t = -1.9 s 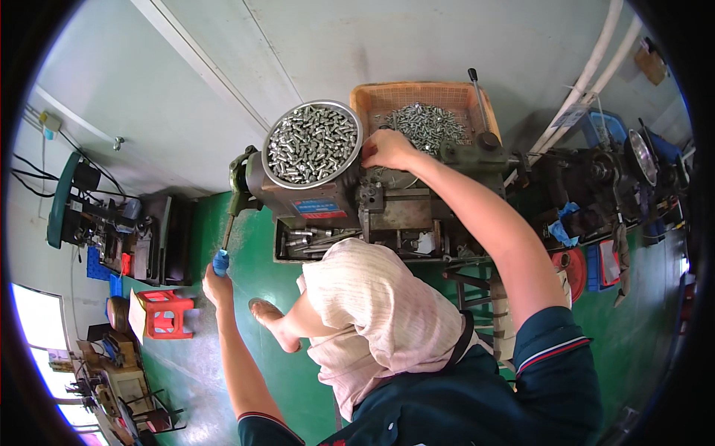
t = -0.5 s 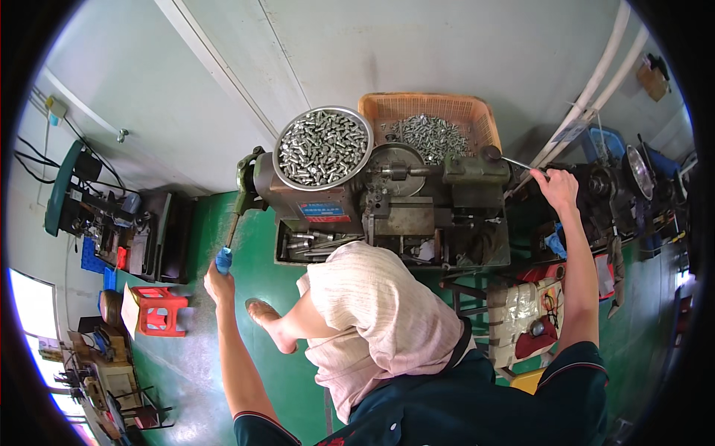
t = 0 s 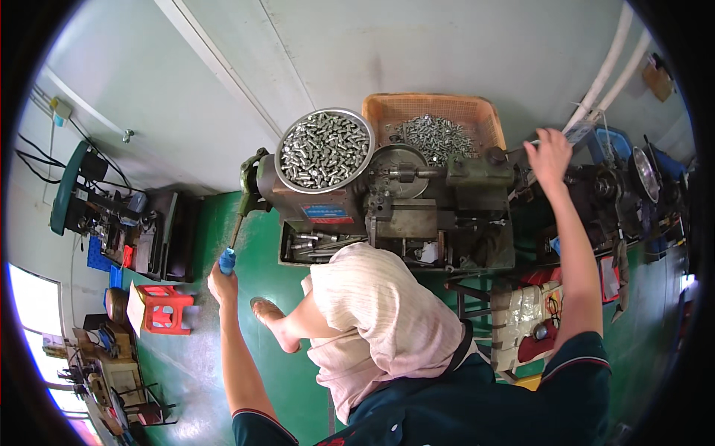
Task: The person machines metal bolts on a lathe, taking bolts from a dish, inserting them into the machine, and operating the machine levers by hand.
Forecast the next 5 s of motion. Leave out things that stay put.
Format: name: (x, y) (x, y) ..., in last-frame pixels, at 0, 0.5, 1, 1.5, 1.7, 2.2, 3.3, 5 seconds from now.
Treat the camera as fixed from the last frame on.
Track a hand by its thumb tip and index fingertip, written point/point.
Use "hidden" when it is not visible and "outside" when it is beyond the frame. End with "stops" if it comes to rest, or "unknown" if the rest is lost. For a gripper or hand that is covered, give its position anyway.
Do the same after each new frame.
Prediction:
lever with blue handle: (227, 260) (230, 262) (252, 263) (252, 263) (253, 263) (251, 265) (245, 262) (223, 262)
steel lever with black knob: (530, 144) (492, 113) stops
small silver bolt: hidden hidden hidden hidden (304, 151) (354, 144) (251, 223) (363, 160)
left hand: (228, 272)/(223, 262) (229, 273)/(227, 269) (254, 278)/(250, 274) (253, 278)/(248, 271) (254, 278)/(250, 273) (252, 281)/(245, 273) (250, 267)/(241, 263) (226, 271)/(221, 263)
right hand: (528, 141)/(539, 133) (378, 171)/(380, 163) (379, 175)/(378, 170) (335, 143)/(334, 137) (310, 156)/(305, 147) (355, 154)/(356, 141) (262, 235)/(260, 231) (371, 172)/(369, 165)

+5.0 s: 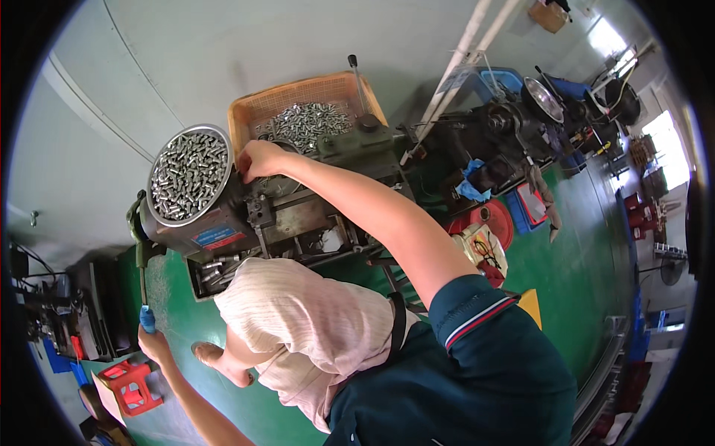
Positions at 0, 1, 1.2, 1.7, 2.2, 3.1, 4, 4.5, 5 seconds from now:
lever with blue handle: (147, 318) (152, 315) (152, 315) (152, 315) (152, 316) (173, 310) stops
steel lever with black knob: (359, 81) (406, 122) (405, 123) (405, 125) (340, 83) stops
small silver bolt: (238, 168) hidden hidden hidden hidden (271, 120) hidden hidden hidden
small silver bolt: hidden hidden hidden hidden hidden hidden (223, 114) (254, 171) hidden
left hand: (154, 327)/(147, 320) (155, 329)/(150, 319) (155, 327)/(150, 320) (155, 327)/(149, 318) (154, 328)/(151, 322) (180, 324)/(174, 318) stops
right hand: (248, 178)/(246, 172) (423, 123)/(447, 126) (423, 124)/(448, 127) (423, 126)/(448, 130) (287, 141)/(287, 132) (263, 125)/(266, 122) (229, 122)/(229, 118) (259, 176)/(258, 171) (257, 178)/(255, 174)

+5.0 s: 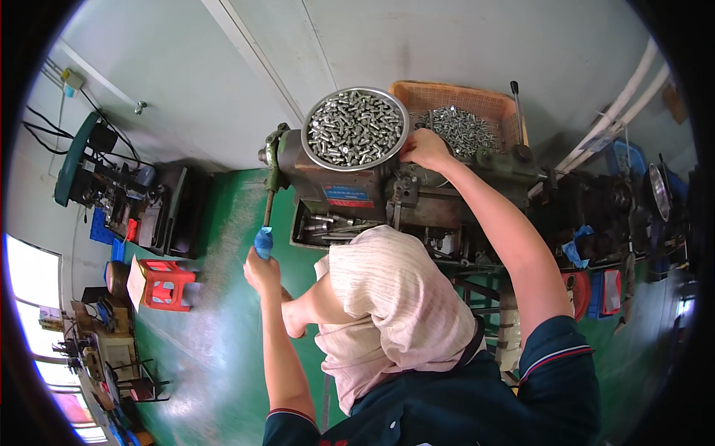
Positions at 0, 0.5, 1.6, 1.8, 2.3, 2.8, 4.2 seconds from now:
lever with blue handle: (264, 242) (238, 238) (241, 237) (241, 237) (239, 238) (242, 240) (264, 242)
steel lever with black knob: (518, 109) (518, 109) (551, 167) (550, 168) (550, 148) (515, 108) (515, 108)
left hand: (265, 257)/(261, 253) (235, 252)/(235, 243) (238, 251)/(236, 241) (238, 251)/(236, 239) (236, 251)/(235, 242) (239, 254)/(239, 247) (264, 258)/(261, 252)
right hand: (403, 160)/(402, 156) (447, 124)/(447, 122) (558, 172)/(574, 183) (557, 173)/(574, 183) (550, 147)/(564, 139) (405, 155)/(405, 151) (411, 114)/(416, 111)

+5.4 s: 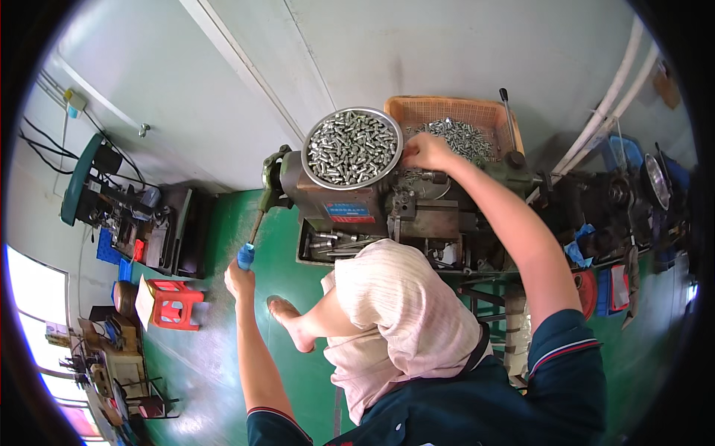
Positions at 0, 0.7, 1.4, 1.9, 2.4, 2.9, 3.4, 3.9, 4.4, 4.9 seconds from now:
lever with blue handle: (246, 256) (249, 254) (250, 253) (248, 254) (253, 255) (273, 258) (274, 258) (270, 259) (271, 260) (246, 255)
steel lever with black knob: (508, 116) (549, 171) (548, 173) (543, 139) (510, 117) stops
small silver bolt: hidden hidden hidden hidden hidden hidden (353, 170) (409, 145) hidden hidden
left hand: (246, 270)/(244, 263) (247, 266)/(247, 260) (250, 267)/(246, 257) (249, 263)/(244, 258) (252, 265)/(250, 262) (274, 273)/(270, 265) (274, 271)/(270, 264) (272, 271)/(267, 266) (273, 272)/(269, 268) (244, 268)/(244, 262)
right hand: (411, 162)/(413, 155) (557, 174)/(572, 181) (555, 176)/(573, 186) (526, 142)/(537, 130) (405, 174)/(405, 168) (427, 149)/(428, 145) (357, 170)/(361, 167) (411, 142)/(413, 138) (404, 176)/(404, 170) (417, 157)/(418, 154)

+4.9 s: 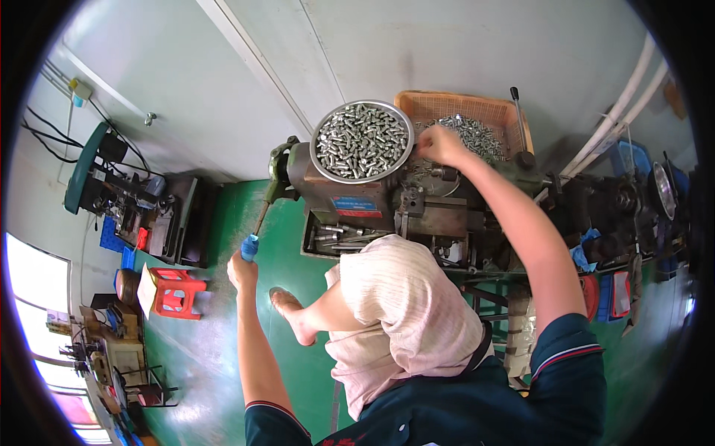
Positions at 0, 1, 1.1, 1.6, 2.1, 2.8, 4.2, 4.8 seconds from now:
lever with blue handle: (249, 246) (253, 245) (253, 245) (253, 244) (251, 245) (276, 250) stops
steel lever with black knob: (520, 116) (558, 173) (559, 173) (557, 175) (529, 119) stops
left hand: (247, 260)/(248, 253) (250, 259)/(250, 252) (251, 259)/(250, 251) (250, 258)/(249, 249) (247, 258)/(248, 252) (275, 265)/(272, 258) stops
right hand: (426, 153)/(427, 149) (568, 178)/(584, 188) (568, 179)/(584, 189) (567, 180)/(583, 190) (438, 154)/(440, 146) (416, 168)/(416, 164) (427, 141)/(425, 134) (414, 170)/(411, 164)

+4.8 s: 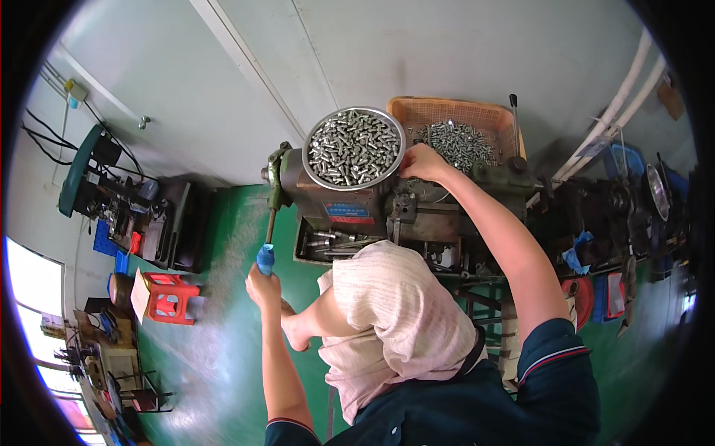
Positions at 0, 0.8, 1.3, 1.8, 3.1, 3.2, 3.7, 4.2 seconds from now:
lever with blue handle: (266, 259) (243, 254) (244, 253) (244, 253) (269, 257) stops
steel lever with black knob: (516, 123) (543, 157) (546, 176) (545, 178) (507, 119) stops
small silver bolt: hidden hidden hidden hidden hidden hidden (348, 163) (393, 122)
left hand: (266, 274)/(264, 268) (240, 268)/(240, 262) (241, 266)/(240, 259) (242, 266)/(240, 256) (268, 274)/(264, 265) stops
right hand: (404, 176)/(401, 171) (543, 149)/(554, 149) (555, 181)/(573, 190) (554, 183)/(572, 191) (405, 175)/(404, 171) (411, 172)/(411, 166) (353, 163)/(364, 157) (395, 125)/(400, 123)

